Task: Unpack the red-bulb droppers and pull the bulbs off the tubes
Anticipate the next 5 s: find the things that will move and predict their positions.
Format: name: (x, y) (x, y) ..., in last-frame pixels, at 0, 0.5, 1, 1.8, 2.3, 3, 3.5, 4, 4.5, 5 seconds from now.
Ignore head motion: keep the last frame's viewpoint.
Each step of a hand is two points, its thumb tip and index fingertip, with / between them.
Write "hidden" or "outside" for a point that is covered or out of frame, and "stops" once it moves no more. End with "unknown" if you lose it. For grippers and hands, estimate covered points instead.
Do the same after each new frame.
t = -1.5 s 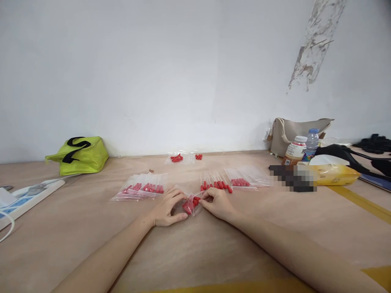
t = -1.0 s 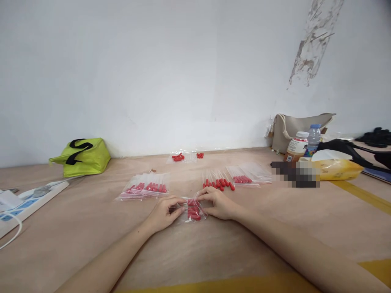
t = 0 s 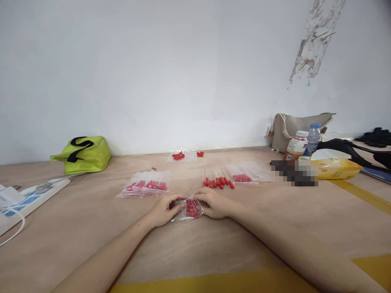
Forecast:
bunch of red-bulb droppers: hidden hidden (198, 203) (202, 201) (215, 185) (197, 180) (200, 181) (202, 181) (199, 182) (199, 182)
left hand: (184, 205)/(188, 199) (184, 205)/(188, 201) (184, 204)/(188, 202) (184, 204)/(187, 202) (182, 205)/(186, 197) (193, 174)/(194, 179) (200, 176)/(198, 182) (201, 177)/(199, 174) (198, 173)/(196, 182) (184, 216)/(187, 200)
right hand: (200, 209)/(190, 204) (201, 207)/(193, 206) (205, 209)/(195, 199) (203, 208)/(201, 200) (222, 186)/(220, 181) (201, 178)/(193, 176) (213, 181)/(206, 179) (216, 193)/(210, 193) (214, 196)/(208, 195) (200, 210)/(195, 213)

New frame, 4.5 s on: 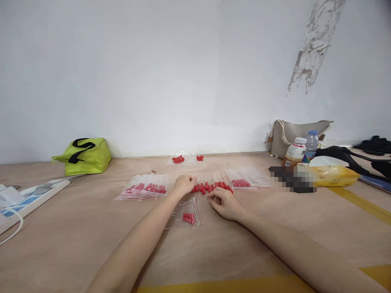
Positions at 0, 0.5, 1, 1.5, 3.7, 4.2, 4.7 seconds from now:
clear zip bag: (186, 213) (188, 212) (187, 213) (188, 215) hidden (254, 162) (253, 175)
bunch of red-bulb droppers: (186, 217) (188, 217) (190, 215) (203, 205) hidden hidden hidden
left hand: (197, 177)/(195, 186) (182, 220)/(186, 203) (185, 218)/(188, 205) (183, 228)/(192, 211) (178, 225)/(182, 200) unknown
right hand: (212, 201)/(207, 200) (199, 215)/(193, 217) (197, 221)/(193, 217) (207, 206)/(208, 200) unknown

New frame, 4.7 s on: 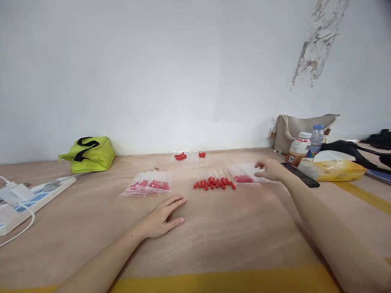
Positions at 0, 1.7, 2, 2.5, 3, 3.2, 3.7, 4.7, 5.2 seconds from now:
clear zip bag: (243, 176) (195, 200) (193, 213) (194, 214) (195, 208) (194, 207) (194, 209) (193, 208) (194, 206)
left hand: (182, 219)/(187, 200) (181, 204)/(181, 187) (180, 198)/(178, 189) (177, 209)/(181, 191) (194, 216)/(200, 198) (195, 212)/(200, 196) (203, 200)/(211, 201) (200, 202)/(203, 208) (191, 200)/(197, 189)
right hand: (259, 174)/(256, 169) (203, 195)/(205, 199) (203, 195)/(206, 202) (207, 199)/(208, 194) (203, 200)/(206, 198) (208, 209)/(210, 200) (203, 209)/(213, 196) (209, 206)/(208, 212) (211, 203)/(209, 209)

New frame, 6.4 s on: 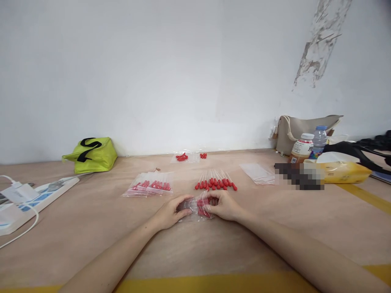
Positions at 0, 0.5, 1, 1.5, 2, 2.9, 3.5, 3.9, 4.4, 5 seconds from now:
bunch of red-bulb droppers: (202, 202) (218, 186) (235, 177) (232, 182) (232, 181) (232, 181) (232, 181) hidden hidden hidden
bunch of red-bulb droppers: hidden (198, 209) (196, 208) (196, 208) (196, 208) (198, 208) (206, 208) (211, 198) (219, 165) (208, 180)
left hand: (191, 211)/(194, 197) (187, 211)/(190, 198) (186, 211)/(189, 200) (186, 211)/(188, 199) (183, 207)/(187, 201) (189, 211)/(194, 202) (190, 214)/(195, 204) (188, 213)/(195, 202) (187, 214)/(195, 207) (187, 214)/(195, 206)
right hand: (205, 208)/(201, 203) (229, 178)/(226, 176) (236, 177)/(231, 175) (232, 181)/(230, 177) (214, 201)/(211, 200) (208, 212)/(204, 207) (210, 212)/(205, 208) (218, 196)/(216, 193) (222, 167)/(220, 163) (201, 188)/(200, 182)

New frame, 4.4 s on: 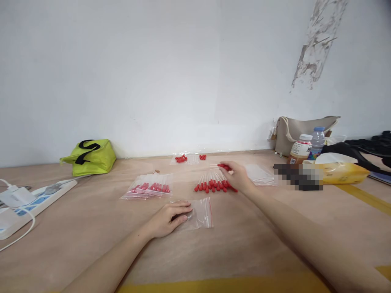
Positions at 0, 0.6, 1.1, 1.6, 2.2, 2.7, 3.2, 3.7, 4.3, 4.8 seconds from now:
clear zip bag: (195, 214) (194, 215) (193, 215) (196, 218) (252, 162) (257, 174) stops
clear zip bag: (161, 184) (161, 184) (161, 184) (161, 184) (161, 184) (161, 184) (161, 184) (161, 184) (169, 188) (184, 205)
bunch of red-bulb droppers: (218, 167) (208, 182) hidden hidden hidden hidden hidden hidden hidden hidden
left hand: (187, 217)/(195, 209) (187, 217)/(195, 209) (186, 201)/(190, 200) (196, 221)/(201, 203) (181, 209)/(184, 195) (182, 209)/(185, 198) (181, 210)/(185, 198) (170, 198)/(172, 190) (180, 197)/(179, 200) (187, 217)/(186, 217)
right hand: (222, 168)/(219, 165) (200, 190)/(200, 184) (203, 184)/(204, 181) (203, 204)/(211, 209) (266, 168)/(273, 165) (233, 176)/(233, 176) (210, 180)/(209, 181) (204, 192)/(207, 185) (216, 201)/(213, 197) (211, 216)/(210, 208)

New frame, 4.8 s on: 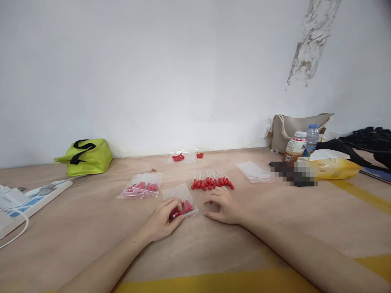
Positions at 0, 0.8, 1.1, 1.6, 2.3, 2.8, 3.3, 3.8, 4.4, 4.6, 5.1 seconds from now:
clear zip bag: (180, 203) (181, 197) (180, 196) (181, 199) (185, 207) (196, 212) (195, 209) stops
bunch of red-bulb droppers: hidden hidden hidden hidden hidden hidden hidden hidden (199, 203) (203, 202) (211, 195)
left hand: (183, 215)/(182, 215) (194, 208)/(193, 209) (195, 207)/(198, 209) (195, 206)/(196, 208) (188, 203)/(192, 205) (193, 213)/(195, 205) (194, 210)/(197, 202) (194, 211)/(197, 202) (192, 208)/(195, 202) stops
right hand: (207, 213)/(206, 206) (204, 203)/(198, 206) (201, 205)/(198, 207) (201, 203)/(199, 206) (205, 211)/(201, 214) (210, 204)/(205, 201) (205, 215)/(202, 207) (203, 210)/(202, 202) (204, 210)/(205, 202) (206, 206)/(208, 199) (215, 191)/(217, 189)

